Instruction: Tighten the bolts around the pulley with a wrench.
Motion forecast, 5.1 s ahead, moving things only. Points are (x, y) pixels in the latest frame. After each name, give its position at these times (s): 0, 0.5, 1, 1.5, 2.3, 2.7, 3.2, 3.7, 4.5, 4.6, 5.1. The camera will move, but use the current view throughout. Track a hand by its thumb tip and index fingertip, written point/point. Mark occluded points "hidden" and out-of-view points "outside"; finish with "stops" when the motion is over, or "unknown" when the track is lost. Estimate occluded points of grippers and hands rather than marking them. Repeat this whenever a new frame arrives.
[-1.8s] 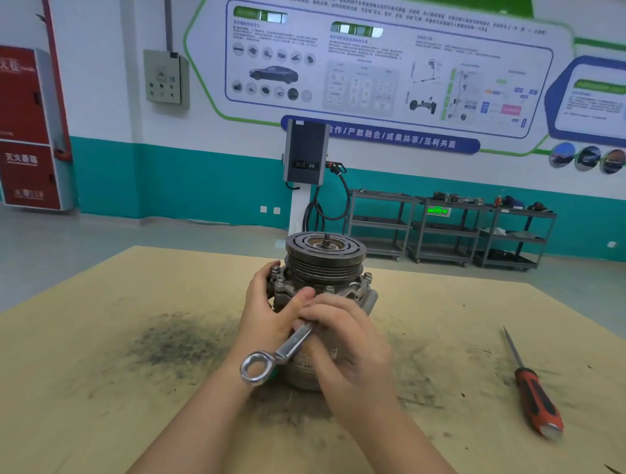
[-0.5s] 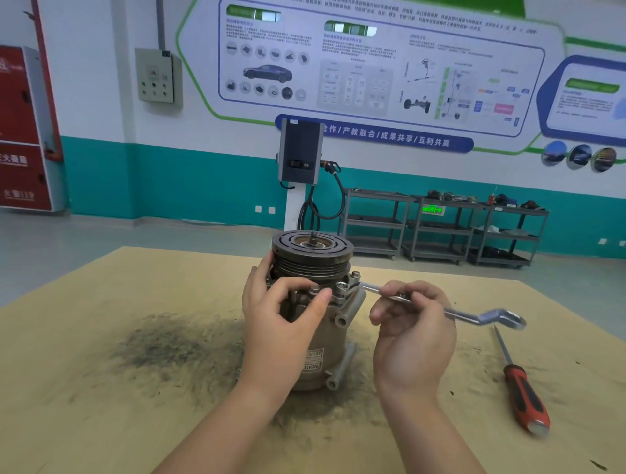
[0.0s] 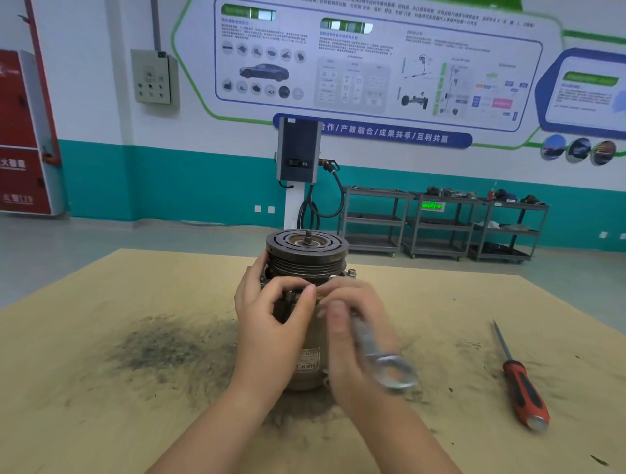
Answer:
silver offset ring wrench: (362, 332) (414, 288) (428, 294) (389, 325) (424, 304) (337, 337) (423, 284) (415, 279) (419, 310) (413, 335) (335, 302)
left hand: (312, 290)/(315, 285) (310, 287)/(312, 291) (314, 287)/(316, 287) (314, 289)/(318, 282) (291, 280)/(289, 284) (289, 272)/(251, 255) (331, 311)/(256, 259) (322, 311)/(259, 259) (324, 312)/(261, 260) (323, 311)/(261, 260) (326, 317)/(261, 253)
right hand: (329, 294)/(317, 301) (394, 277)/(390, 276) (402, 279)/(414, 275) (351, 284)/(348, 278) (399, 281)/(400, 282) (305, 303)/(307, 306) (400, 268)/(417, 251) (385, 266)/(396, 247) (401, 277)/(404, 281) (394, 289)/(391, 297) (338, 290)/(326, 271)

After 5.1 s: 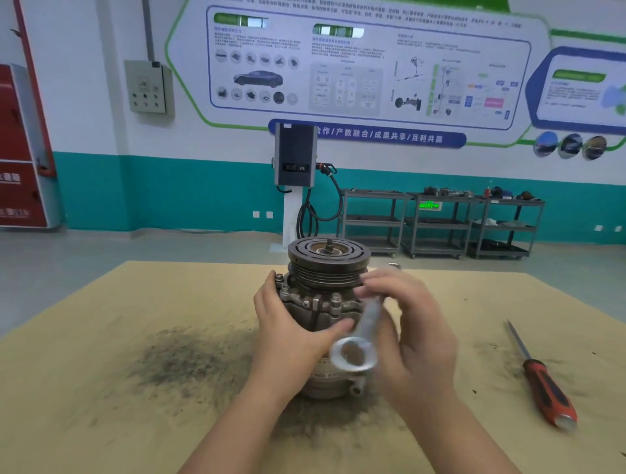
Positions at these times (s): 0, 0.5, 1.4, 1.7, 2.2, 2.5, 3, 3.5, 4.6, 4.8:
silver offset ring wrench: (372, 313) (433, 292) (472, 319) (461, 297) (428, 371) (387, 345) (453, 290) (460, 298) (456, 288) (440, 290)
metal compressor with pulley: (324, 317) (330, 323) (330, 322) (334, 323) stops
right hand: (372, 300)/(361, 282) (415, 286)/(426, 270) (436, 289)/(450, 270) (431, 293)/(447, 270) (401, 308)/(373, 322) (367, 314)/(348, 304) (432, 282)/(442, 258) (450, 282)/(460, 276) (441, 280)/(439, 278) (432, 280)/(430, 277)

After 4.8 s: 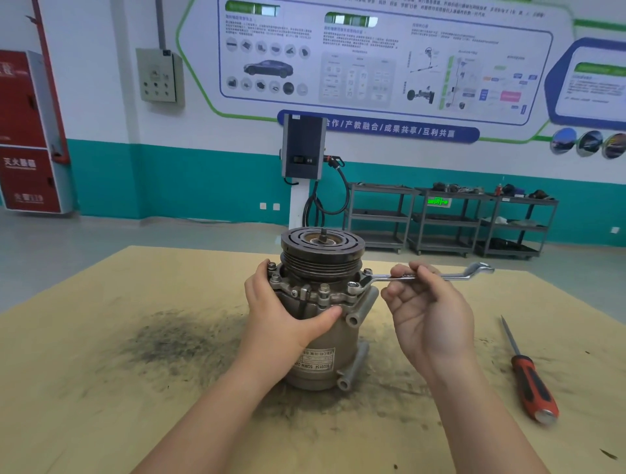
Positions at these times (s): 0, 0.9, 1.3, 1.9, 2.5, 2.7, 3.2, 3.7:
silver offset ring wrench: (423, 279) (447, 289) (427, 281) (449, 311) (437, 289) (389, 353) (452, 291) (436, 287)
right hand: (417, 269)/(412, 266) (430, 278)/(433, 267) (416, 275)/(416, 267) (412, 272)/(401, 269) (427, 276)/(426, 269) (361, 304)/(358, 298) (434, 275)/(426, 269) (418, 279)/(422, 270)

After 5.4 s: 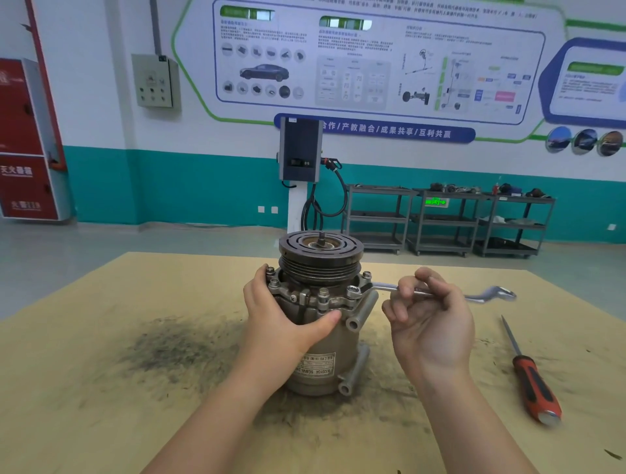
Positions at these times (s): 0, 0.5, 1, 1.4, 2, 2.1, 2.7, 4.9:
silver offset ring wrench: (430, 292) (291, 332) (448, 291) (431, 288) (333, 333) (426, 305) (437, 284) (365, 314)
right hand: (421, 281)/(416, 277) (298, 322)/(290, 308) (431, 280)/(425, 272) (420, 282)/(428, 270) (317, 310)/(317, 309) (384, 280)/(372, 284) (431, 274)/(432, 270) (349, 291)/(342, 274)

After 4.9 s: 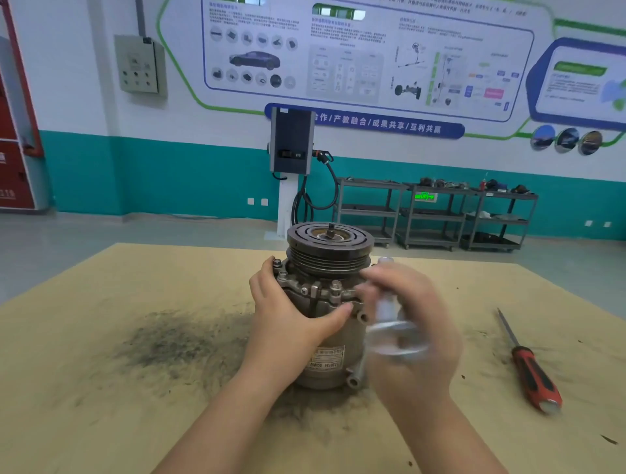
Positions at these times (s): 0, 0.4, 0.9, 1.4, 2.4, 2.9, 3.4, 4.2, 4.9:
silver offset ring wrench: (388, 308) (451, 276) (433, 301) (444, 279) (367, 324) (444, 280) (453, 279) (408, 330) (437, 276)
left hand: (348, 303)/(275, 246) (349, 311)/(278, 248) (350, 309)/(278, 247) (350, 311)/(279, 248) (340, 313)/(274, 251) (342, 309)/(276, 248) stops
right hand: (371, 285)/(365, 267) (438, 271)/(446, 257) (432, 281)/(429, 273) (440, 261)/(441, 259) (347, 299)/(338, 297) (430, 269)/(429, 262) (436, 269)/(436, 263) (371, 296)/(354, 296) (432, 262)/(424, 260)

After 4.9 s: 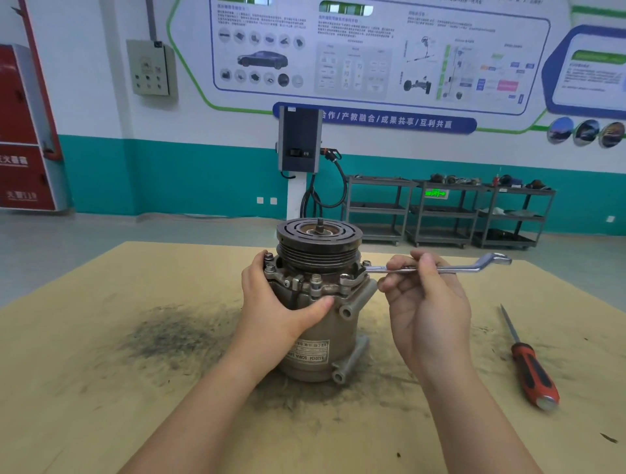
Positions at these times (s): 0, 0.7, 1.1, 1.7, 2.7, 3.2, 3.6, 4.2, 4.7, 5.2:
silver offset ring wrench: (426, 270) (476, 281) (453, 266) (460, 307) (441, 257) (430, 267) (463, 307) (411, 308) (443, 264) (456, 313)
left hand: (333, 302)/(270, 246) (364, 299)/(274, 260) (299, 256)/(249, 243) (320, 305)/(286, 249) (321, 300)/(283, 245) (317, 303)/(281, 245) (324, 293)/(282, 246) (318, 301)/(283, 249) stops
right hand: (423, 256)/(413, 254) (460, 257)/(445, 253) (441, 254)/(432, 249) (435, 288)/(434, 276) (430, 254)/(430, 235) (414, 255)/(404, 246) (443, 288)/(432, 274) (390, 246)/(387, 236) (434, 235)/(416, 254) (427, 269)/(428, 326)

